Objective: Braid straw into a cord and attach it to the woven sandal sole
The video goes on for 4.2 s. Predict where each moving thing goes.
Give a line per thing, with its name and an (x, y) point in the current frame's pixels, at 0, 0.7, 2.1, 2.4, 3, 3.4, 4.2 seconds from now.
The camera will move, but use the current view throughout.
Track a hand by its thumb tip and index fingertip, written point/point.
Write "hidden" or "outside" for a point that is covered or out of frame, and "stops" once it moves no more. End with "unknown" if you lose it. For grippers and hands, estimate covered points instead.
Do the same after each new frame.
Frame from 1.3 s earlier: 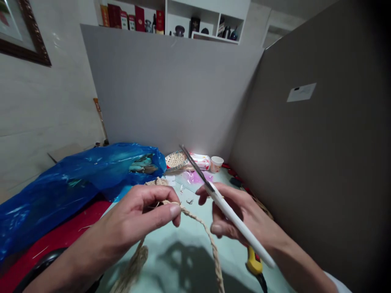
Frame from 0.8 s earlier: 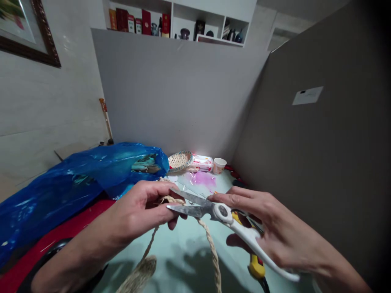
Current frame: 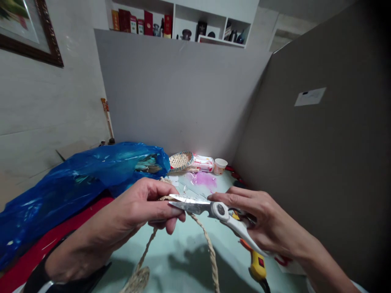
white-handled scissors: (223, 213) (222, 193) (223, 191) (227, 202) (221, 203) (221, 203) (219, 198)
braided straw cord: (200, 225) (200, 217) (205, 204) (197, 210) stops
left hand: (187, 208)/(184, 221) (189, 200)/(184, 214) (187, 203)/(184, 209) (184, 191)/(181, 193) (186, 196)/(191, 191) (183, 198)/(190, 191) (180, 193)/(182, 187)
right hand: (232, 217)/(210, 205) (202, 232)/(207, 213) (223, 203)/(220, 194) (239, 211)/(221, 192) (249, 215)/(217, 192) (249, 215)/(217, 192) (244, 204)/(218, 185)

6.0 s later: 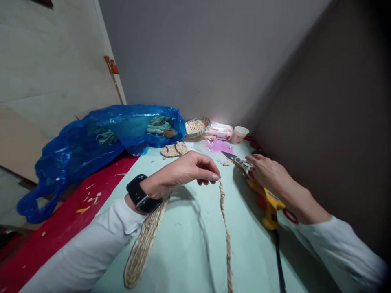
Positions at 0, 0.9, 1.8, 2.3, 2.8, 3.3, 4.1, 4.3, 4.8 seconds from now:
braided straw cord: (222, 199) (213, 198) (257, 156) (302, 70) outside (272, 49) (225, 145) (232, 149) (222, 153)
woven straw sandal sole: (144, 243) (167, 218) hidden (153, 74) (127, 135) (205, 224) (190, 194) (190, 193) (197, 191)
left hand: (221, 180)/(223, 181) (171, 219)/(161, 208) (196, 186)/(194, 178) (150, 33)/(139, 33) (153, 126)/(151, 128) (205, 188)/(203, 190) (193, 180)/(196, 177) (191, 180)/(191, 172) (193, 187)/(196, 180)

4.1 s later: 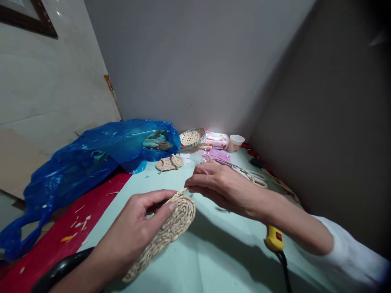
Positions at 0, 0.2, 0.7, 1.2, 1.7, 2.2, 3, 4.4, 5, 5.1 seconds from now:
braided straw cord: (215, 160) (223, 163) (211, 170) (213, 171) (209, 172) (212, 173) (214, 176) (228, 177) (224, 180) (221, 181)
woven straw sandal sole: (165, 230) (165, 230) (171, 236) (174, 234) (172, 221) (159, 233) (153, 232) (163, 197) (157, 196) (157, 203)
left hand: (183, 201)/(187, 195) (180, 201)/(182, 190) (181, 210)/(185, 201) (181, 213)/(187, 205) (181, 199)/(182, 193) (168, 191)/(172, 184) (168, 191)/(170, 187) (157, 155)/(155, 159) (144, 157)/(148, 161) (141, 165)/(146, 166)
right hand: (193, 189)/(186, 193) (201, 188)/(190, 192) (208, 200)/(197, 202) (210, 216)/(199, 203) (204, 211)/(193, 195) (181, 196)/(170, 192) (171, 189)/(164, 184) (178, 192)/(171, 185) (173, 203)/(168, 188) (175, 209)/(168, 195)

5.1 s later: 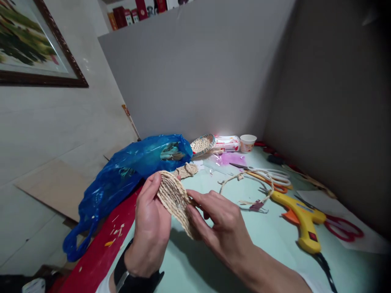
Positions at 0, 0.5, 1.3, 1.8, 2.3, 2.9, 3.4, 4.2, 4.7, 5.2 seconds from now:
braided straw cord: (231, 179) (234, 182) (234, 186) (233, 185) (232, 186) (231, 185) (229, 187) (233, 186) (233, 184) (241, 182)
woven straw sandal sole: (177, 203) (217, 234) (226, 245) (223, 240) (227, 246) (221, 246) (216, 243) (220, 243) (210, 232) (203, 220)
left hand: (161, 174)/(164, 174) (208, 211)/(206, 209) (214, 221)/(210, 226) (210, 220)/(205, 222) (219, 221)/(217, 230) (214, 220)/(212, 227) (213, 222)/(215, 227) (219, 225)/(218, 237) (213, 214)/(212, 223) (205, 203)/(203, 213)
right hand: (193, 208)/(186, 196) (234, 228)/(220, 222) (238, 226)/(225, 227) (242, 231)/(224, 225) (233, 231)/(227, 235) (242, 242)/(235, 248) (235, 235)/(219, 235) (242, 218)/(233, 222) (243, 211)/(230, 207) (243, 209)/(234, 205)

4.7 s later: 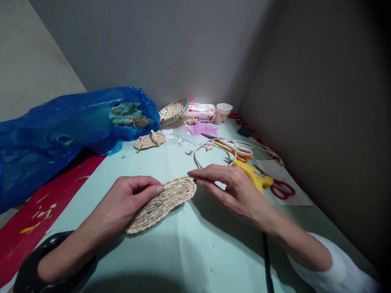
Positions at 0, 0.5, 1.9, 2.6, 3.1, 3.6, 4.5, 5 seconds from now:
braided straw cord: (195, 153) (205, 150) (206, 151) (202, 156) (199, 157) (202, 158) (211, 155) (216, 173)
woven straw sandal sole: (162, 205) (154, 194) (176, 184) (178, 207) (175, 222) (162, 212) (141, 198) (138, 193)
left hand: (167, 187)/(166, 196) (158, 175)/(157, 186) (172, 170)/(173, 170) (183, 180)/(187, 174) (189, 188)/(186, 184) (168, 176)/(172, 174) (134, 162)/(130, 154) (130, 159)/(125, 153)
right hand: (201, 182)/(188, 177) (201, 179)/(194, 175) (190, 186)/(179, 187) (189, 194)/(194, 206) (183, 206)/(189, 219) (179, 200)/(173, 204) (193, 191)/(181, 186) (184, 212)/(169, 195)

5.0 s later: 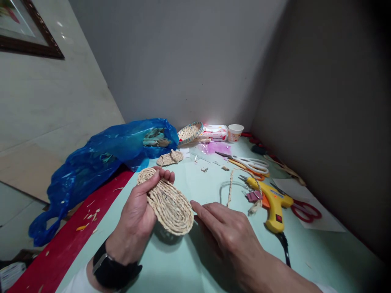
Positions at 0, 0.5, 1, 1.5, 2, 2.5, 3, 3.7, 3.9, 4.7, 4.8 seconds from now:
braided straw cord: (230, 189) (217, 188) (228, 176) (226, 170) (223, 169) (198, 183) (183, 184) (177, 208) (179, 208) (182, 203) (185, 197)
woven straw sandal sole: (167, 202) (165, 198) (184, 202) (179, 234) (175, 241) (169, 225) (159, 202) (161, 198) (162, 198) (166, 193) (170, 188)
left hand: (160, 174)/(159, 169) (160, 172)/(157, 170) (164, 178)/(169, 177) (200, 201)/(207, 211) (194, 192)/(190, 209) (179, 178)/(178, 192) (154, 166)/(161, 171) (151, 165)/(157, 171) (150, 165)/(157, 170) (150, 165)/(164, 164) (158, 167)/(171, 165)
right hand: (204, 222)/(191, 206) (188, 211)/(180, 207) (213, 196)/(208, 205) (203, 201)/(198, 206) (198, 197)/(203, 199) (213, 185)/(214, 194) (207, 201)/(193, 196) (180, 216)/(169, 200) (178, 213)/(169, 201) (179, 203)/(170, 211) (182, 200)/(173, 207)

